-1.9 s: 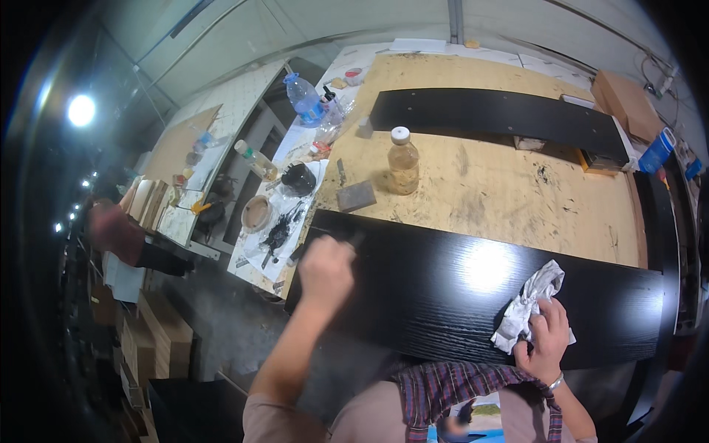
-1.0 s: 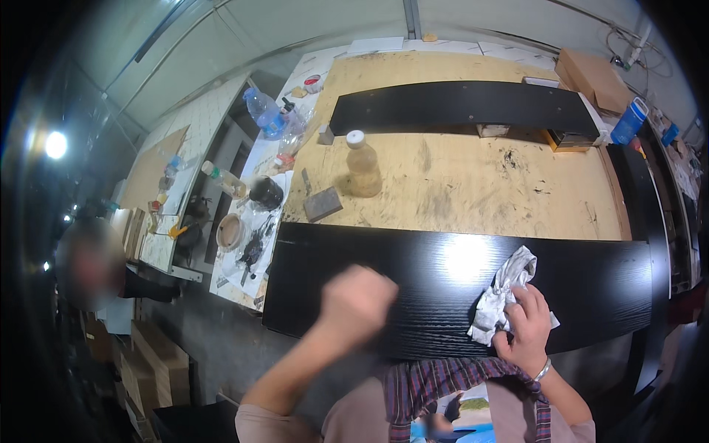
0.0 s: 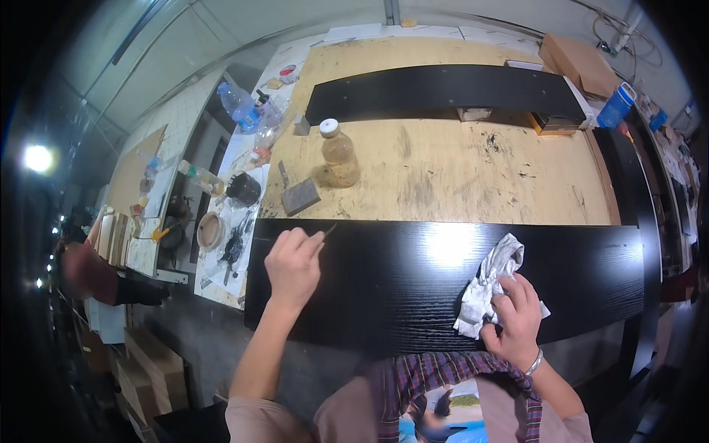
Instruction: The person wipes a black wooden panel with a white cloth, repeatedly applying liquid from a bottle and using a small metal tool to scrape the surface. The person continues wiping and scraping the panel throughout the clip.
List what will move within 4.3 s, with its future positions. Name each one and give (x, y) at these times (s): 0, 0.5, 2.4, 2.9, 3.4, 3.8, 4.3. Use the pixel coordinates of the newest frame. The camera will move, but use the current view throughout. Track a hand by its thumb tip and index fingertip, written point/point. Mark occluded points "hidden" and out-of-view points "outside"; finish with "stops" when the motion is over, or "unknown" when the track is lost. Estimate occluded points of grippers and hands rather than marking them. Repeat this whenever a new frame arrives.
black wooden panel: (443, 287) (443, 287) (443, 287) (443, 287) (524, 269) (526, 271) (531, 268)
stained white cloth: (490, 286) (489, 284) (633, 319) (633, 297) (616, 328) stops
small metal scraper blade: (328, 233) hidden (607, 289) (629, 251) (632, 253) (619, 262) (601, 273)
left hand: (316, 245)/(322, 237) (345, 274)/(343, 277) (601, 263)/(610, 265) (623, 249)/(627, 248) (625, 252)/(631, 249) (620, 249)/(623, 246) (593, 275)/(600, 274)
right hand: (491, 323)/(497, 305) (490, 320)/(496, 303) (620, 332)/(628, 333) (627, 309)/(634, 298) (623, 310)/(626, 303) (626, 304)/(622, 304) (628, 303)/(623, 305)

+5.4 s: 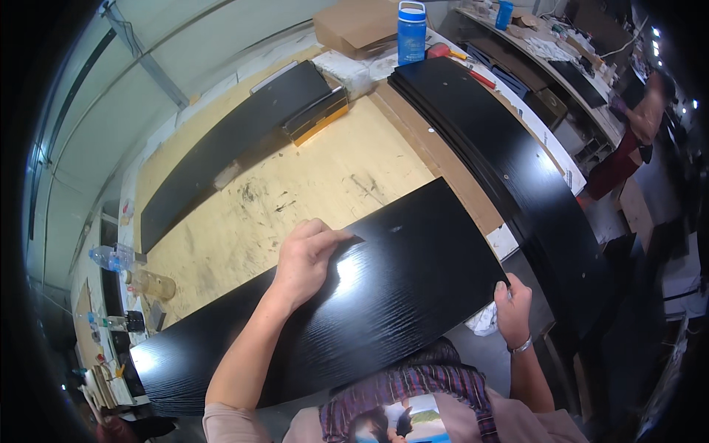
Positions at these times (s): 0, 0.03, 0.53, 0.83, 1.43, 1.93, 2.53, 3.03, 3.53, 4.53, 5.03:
black wooden panel: (338, 305) (339, 305) (352, 308) (351, 301) (348, 301) (344, 296) (272, 334) stops
stained white cloth: (483, 320) (484, 321) (488, 321) (486, 319) (485, 318) (481, 318) (548, 259) (279, 320) (166, 379) (129, 369) (133, 339)
small metal scraper blade: (352, 239) (353, 241) (365, 248) (383, 277) (419, 336) (457, 312) (265, 351) (178, 414) (183, 378) hidden hidden
left hand: (333, 244)/(346, 237) (334, 245)/(348, 237) (348, 251)/(355, 246) (398, 331)/(425, 329) (389, 337)/(416, 329) (433, 312)/(451, 306) (257, 364)/(254, 352) (176, 417)/(173, 413) (185, 385)/(183, 380) (116, 364)/(120, 360) (150, 360)/(143, 356)
right hand: (495, 285)/(497, 286) (496, 285)/(497, 287) (502, 284)/(501, 288) (500, 281)/(497, 281) (497, 279)/(496, 278) (494, 278)/(499, 289) (565, 227)/(559, 229) (265, 296)/(263, 286) (158, 372)/(157, 361) (150, 364)/(140, 343) (129, 322)/(132, 326)

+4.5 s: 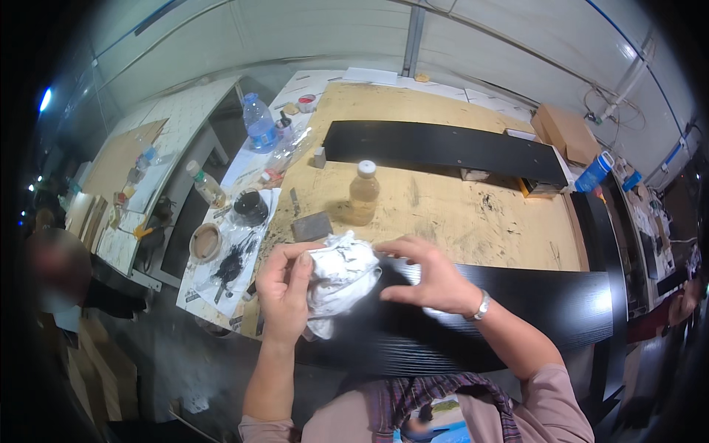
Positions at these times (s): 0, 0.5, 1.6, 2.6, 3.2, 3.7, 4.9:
stained white cloth: (339, 277) (395, 246) (394, 296) (380, 284) (347, 296) (358, 281) (351, 284)
white-capped bottle of yellowish liquid: (363, 195) (363, 195) (363, 195) (363, 195) (365, 199) (389, 185) (391, 200)
left hand: (306, 253)/(315, 253) (386, 283)/(377, 274) (348, 289)/(354, 268) (367, 294)/(379, 278) (298, 318)/(304, 291) (322, 254)/(338, 239) (307, 264)/(326, 250)
right hand: (385, 289)/(381, 254) (438, 228)/(429, 234) (396, 270)/(390, 263) (418, 251)/(422, 263) (350, 186)/(358, 178) (373, 198)/(370, 185) (364, 221)/(362, 211)

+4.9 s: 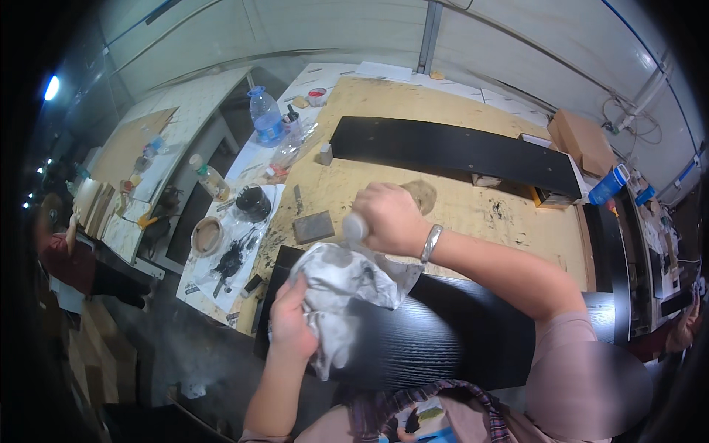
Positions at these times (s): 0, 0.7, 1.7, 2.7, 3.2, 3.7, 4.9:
stained white cloth: (346, 293) (292, 301) (316, 301) (221, 350) (298, 324) (252, 303) (343, 324)
white-capped bottle of yellowish liquid: (393, 208) (393, 220) stops
left hand: (301, 271)/(322, 256) (344, 320)/(346, 287) (385, 353)/(395, 320) (265, 388)/(257, 377) (373, 366)/(364, 334) (303, 282)/(281, 255) (389, 403)/(390, 382)
right hand: (364, 228)/(363, 217) (394, 231)/(409, 218) (405, 276)/(425, 289) (404, 270)/(422, 282) (407, 264)/(427, 276) (402, 268)/(424, 281) (403, 258)/(420, 272)

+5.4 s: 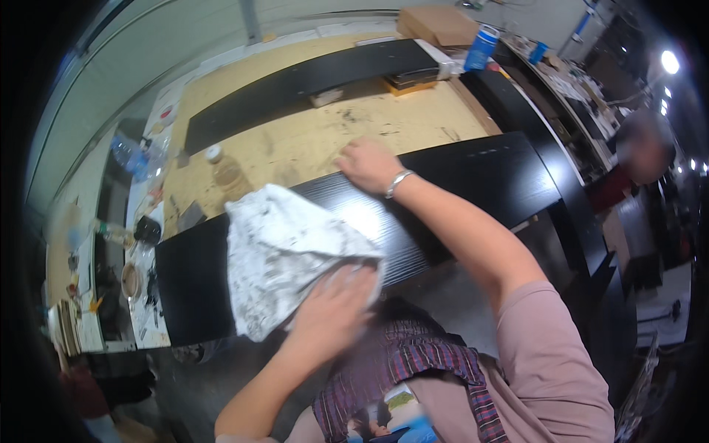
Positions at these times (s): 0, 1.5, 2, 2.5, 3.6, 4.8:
black wooden panel: (360, 233) (408, 220) (391, 223) (413, 211) (439, 198) (423, 211)
stained white cloth: (294, 257) (288, 300) (311, 293) (311, 270) (429, 179) (480, 142)
left hand: (368, 317)/(370, 275) (309, 343)/(297, 326) (378, 315)/(376, 301) (323, 235)/(326, 234) (489, 225)/(487, 205) (491, 158)/(498, 152)
right hand: (340, 160)/(348, 162) (441, 140)/(455, 156) (443, 139)/(460, 152) (446, 141)/(458, 157) (477, 136)/(474, 132) (536, 174)/(537, 185)

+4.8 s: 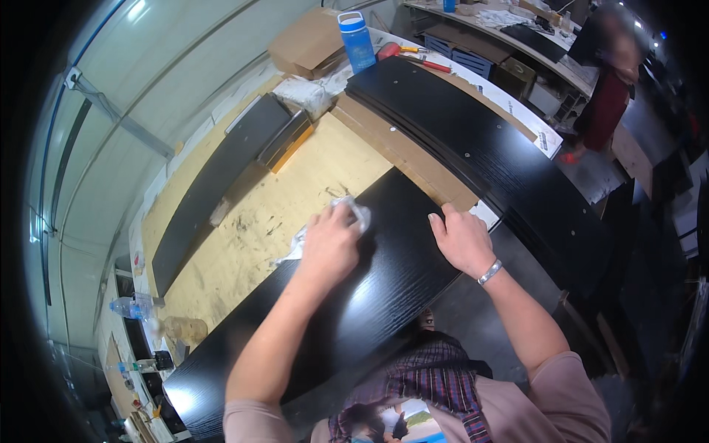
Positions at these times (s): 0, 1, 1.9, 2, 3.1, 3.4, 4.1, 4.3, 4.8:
black wooden panel: (332, 293) (333, 294) (330, 321) stops
stained white cloth: (323, 228) (289, 276) (208, 426) (208, 423) (217, 393) stops
white-capped bottle of yellowish liquid: (182, 330) (182, 330) (182, 330) (182, 330) (176, 325) (175, 308) (176, 295) (177, 295) (187, 318)
left hand: (346, 239)/(360, 220) (335, 277)/(335, 266) (182, 442)/(174, 422) (181, 433)/(174, 413) (180, 380)/(185, 366) (180, 368)/(184, 358) stops
right hand: (432, 215)/(447, 223) (431, 215)/(446, 222) (270, 272)/(273, 263) (255, 278)/(260, 269) (183, 350)/(177, 347) (185, 344)/(183, 339) (188, 337)/(186, 331) (189, 337)/(187, 332) (179, 328)/(180, 315)

